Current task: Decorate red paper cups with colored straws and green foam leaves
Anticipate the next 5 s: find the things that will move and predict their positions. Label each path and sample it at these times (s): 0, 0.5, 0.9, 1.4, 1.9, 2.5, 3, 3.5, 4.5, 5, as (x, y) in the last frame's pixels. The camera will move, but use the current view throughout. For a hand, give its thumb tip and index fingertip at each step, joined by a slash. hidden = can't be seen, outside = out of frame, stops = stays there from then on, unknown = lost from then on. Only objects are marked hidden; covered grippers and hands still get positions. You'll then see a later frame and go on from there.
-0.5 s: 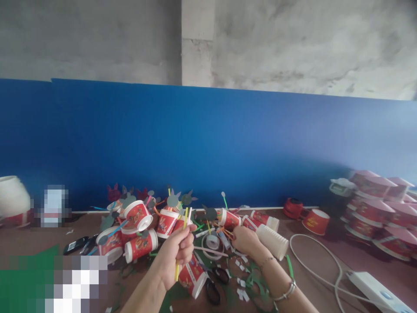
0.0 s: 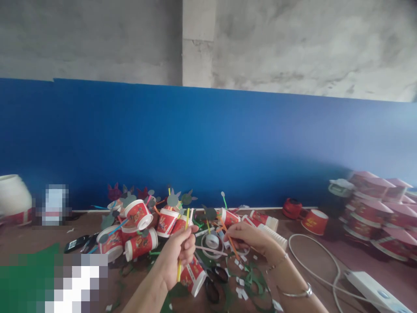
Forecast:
yellow straw bunch: (184, 244) (191, 246) (191, 245) (195, 251) (196, 257) (191, 262) (191, 265) (189, 263) (173, 249) (179, 250)
orange straw: (230, 241) (204, 234) (199, 230) (204, 236) (204, 246) hidden hidden hidden hidden hidden
small white tape roll: (212, 241) hidden hidden hidden hidden hidden hidden hidden (203, 227) (191, 239)
left hand: (192, 227)/(197, 230) (198, 229)/(201, 226) (202, 229)/(201, 233) (208, 233)/(210, 240) (212, 237)/(213, 244) (205, 232)/(207, 243) (208, 234)/(209, 247) (204, 231)/(203, 245) (186, 217)/(185, 230) (187, 220)/(190, 228)
right hand: (226, 232)/(225, 244) (203, 227)/(215, 239) (202, 223)/(206, 232) (203, 218)/(204, 231) (201, 222)/(207, 239) (202, 222)/(193, 220) (201, 221)/(194, 226) (201, 223)/(199, 237) (203, 228)/(207, 232) (186, 249)/(199, 255)

